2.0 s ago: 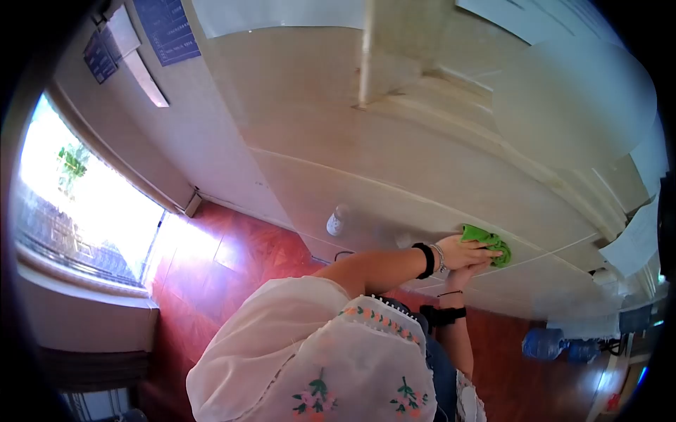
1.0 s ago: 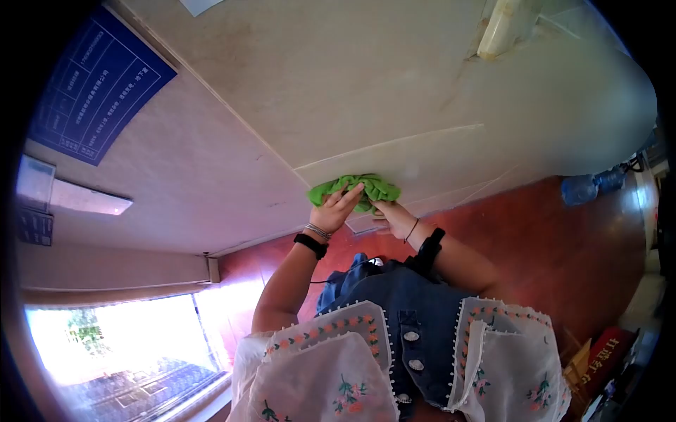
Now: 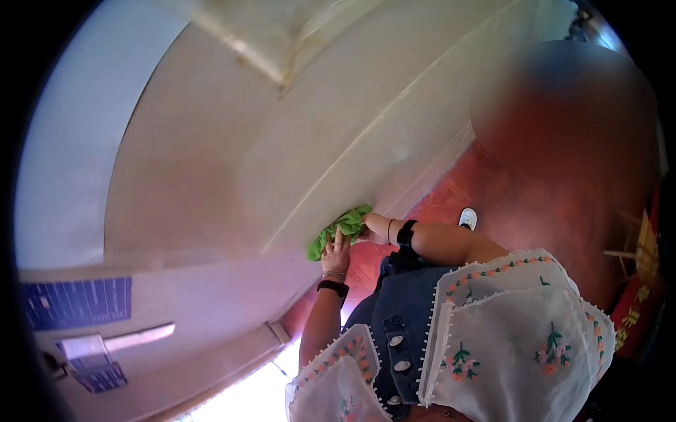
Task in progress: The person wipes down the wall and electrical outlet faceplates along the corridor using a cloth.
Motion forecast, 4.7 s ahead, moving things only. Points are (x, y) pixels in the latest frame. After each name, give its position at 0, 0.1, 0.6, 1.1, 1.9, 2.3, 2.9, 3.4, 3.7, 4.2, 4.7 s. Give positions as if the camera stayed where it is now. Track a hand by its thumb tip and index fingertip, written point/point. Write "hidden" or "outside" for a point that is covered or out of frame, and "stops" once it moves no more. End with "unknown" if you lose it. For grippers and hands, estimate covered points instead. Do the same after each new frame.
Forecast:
green cloth: (339, 229) (339, 229) (338, 229) (342, 218) (344, 214) (348, 210) (304, 211) (339, 207) (359, 208) (393, 165) (387, 162)
left hand: (344, 242)/(347, 231) (343, 242)/(347, 231) (342, 245)/(349, 228) (343, 237)/(352, 218) (349, 234)/(352, 220) (354, 233)/(355, 219) (330, 224)/(315, 214) (341, 222)/(338, 215) (355, 231)/(356, 219) (382, 198)/(388, 181) (386, 193)/(388, 179)
right hand: (353, 217)/(347, 217) (355, 217)/(349, 215) (359, 210)/(352, 209) (366, 201)/(358, 201) (356, 224)/(357, 190) (358, 219)/(365, 185) (314, 237)/(305, 211) (355, 216)/(348, 206) (380, 213)/(373, 205) (407, 166)/(403, 148) (401, 157)/(389, 134)

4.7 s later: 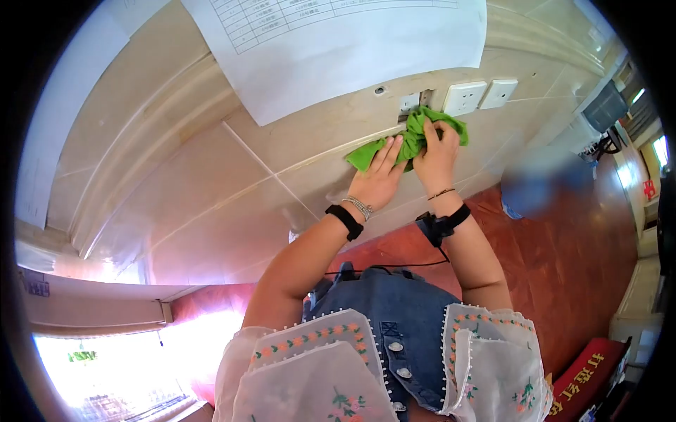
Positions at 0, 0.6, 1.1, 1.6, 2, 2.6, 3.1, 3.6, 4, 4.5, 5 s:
green cloth: (409, 141) (407, 142) (370, 169) (356, 200) (370, 203) (420, 178) (347, 220) (289, 254) (322, 246) (388, 218) (410, 207)
left hand: (395, 172)/(401, 160) (394, 176)/(402, 162) (351, 206)/(357, 194) (335, 221)/(343, 211) (343, 222)/(351, 213) (410, 188)/(416, 181) (337, 232)/(345, 223) (278, 271)/(284, 261) (304, 262)/(310, 252) (375, 224)/(380, 211) (400, 228)/(401, 214)
right hand: (424, 144)/(424, 115) (428, 145)/(429, 114) (371, 193)/(359, 175) (380, 211)/(373, 198) (394, 204)/(392, 197) (432, 181)/(438, 178) (347, 220)/(349, 216) (304, 261)/(304, 262) (338, 255)/(340, 251) (401, 220)/(401, 220) (409, 194)/(406, 193)

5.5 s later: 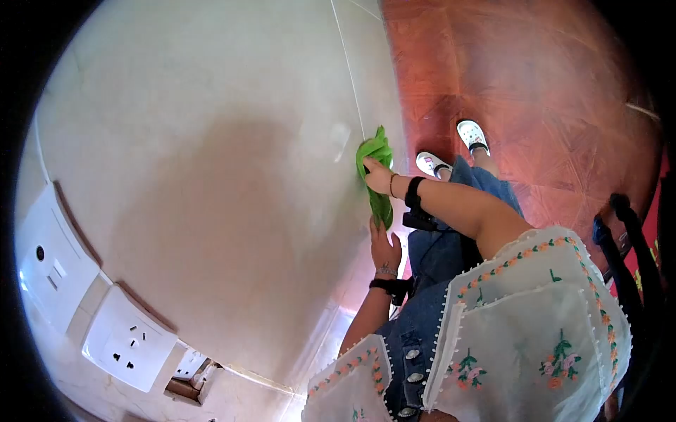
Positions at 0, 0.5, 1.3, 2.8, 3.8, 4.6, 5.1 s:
green cloth: (376, 174) (379, 168) (375, 170) (262, 214) (271, 90) (216, 189) (247, 116)
left hand: (393, 233)/(381, 217) (398, 229)/(385, 215) (389, 228)/(371, 218) (286, 212)/(253, 216) (296, 89)/(283, 69) (228, 204)/(229, 242) (266, 70)/(244, 64)
right hand: (368, 171)/(359, 159) (368, 166)/(357, 154) (369, 194)/(359, 184) (237, 179)/(225, 171) (264, 58)/(257, 63) (203, 143)/(177, 161) (227, 48)/(207, 61)

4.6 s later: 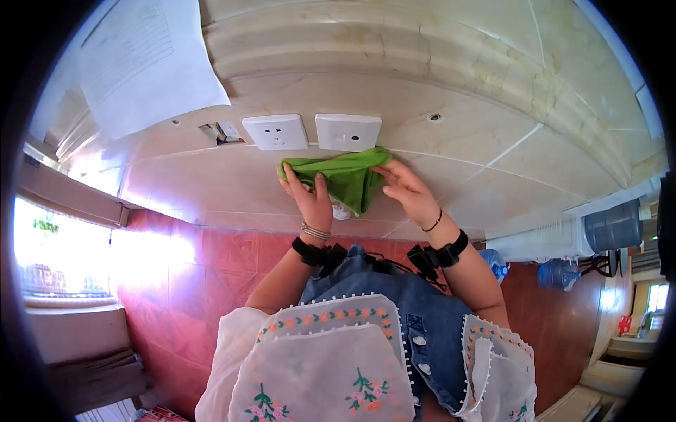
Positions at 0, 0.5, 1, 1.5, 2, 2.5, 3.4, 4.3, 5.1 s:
green cloth: (340, 176) (374, 188) (375, 198) (377, 177) (420, 148) (399, 109) (391, 121) (443, 193) (477, 270)
left hand: (319, 173)/(282, 163) (402, 201)/(411, 189) (385, 216)/(405, 207) (389, 195)/(411, 186) (438, 172)/(460, 153) (424, 135)/(423, 94) (452, 140)/(445, 101) (456, 206)/(473, 194) (474, 257)/(485, 250)
right hand: (384, 190)/(375, 157) (432, 200)/(427, 178) (410, 216)/(406, 206) (430, 191)/(419, 175) (490, 187)/(472, 143) (419, 177)/(430, 103) (438, 147)/(452, 111) (480, 215)/(475, 200) (485, 261)/(474, 254)

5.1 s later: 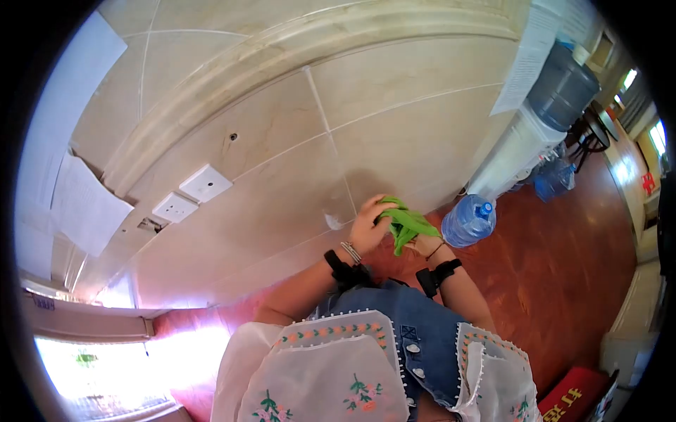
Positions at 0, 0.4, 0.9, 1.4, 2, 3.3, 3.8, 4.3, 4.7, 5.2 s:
green cloth: (405, 224) (373, 146) (379, 159) (393, 184) (422, 139) (409, 152) (381, 179) (425, 169) (477, 126) (486, 113)
left hand: (382, 214)/(390, 201) (329, 159)/(330, 142) (358, 167)/(364, 161) (376, 195)/(376, 191) (395, 161)/(394, 151) (394, 175)/(402, 162) (365, 202)/(373, 189) (416, 186)/(424, 172) (463, 150)/(470, 134) (477, 137)/(481, 125)
right hand: (415, 210)/(402, 210) (406, 130)/(396, 122) (400, 149)/(392, 146) (407, 169)/(396, 170) (437, 119)/(422, 119) (425, 140)/(412, 141) (395, 176)/(386, 168) (433, 161)/(426, 162) (494, 118)/(487, 113) (497, 112)/(498, 105)

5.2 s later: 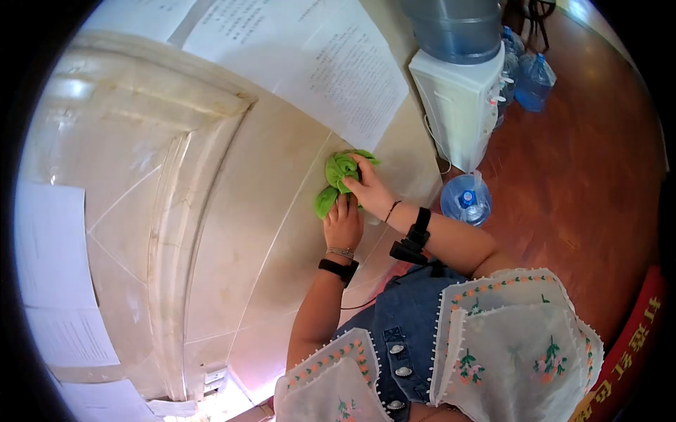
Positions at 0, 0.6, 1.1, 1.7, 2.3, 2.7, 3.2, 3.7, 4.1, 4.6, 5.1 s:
green cloth: (341, 179) (364, 203) (365, 197) (396, 136) (403, 128) (405, 145) (403, 169) (384, 203) (356, 252) (328, 288) (342, 255)
left hand: (355, 209)/(351, 192) (366, 232)/(368, 211) (373, 235)/(372, 213) (403, 173)/(404, 154) (408, 170)/(409, 152) (410, 175)/(413, 155) (399, 193)/(402, 175) (378, 228)/(380, 211) (354, 275)/(354, 258) (325, 311)/(325, 296) (342, 280)/(344, 265)
right hand: (345, 175)/(347, 153) (377, 188)/(379, 184) (375, 187)/(379, 179) unknown

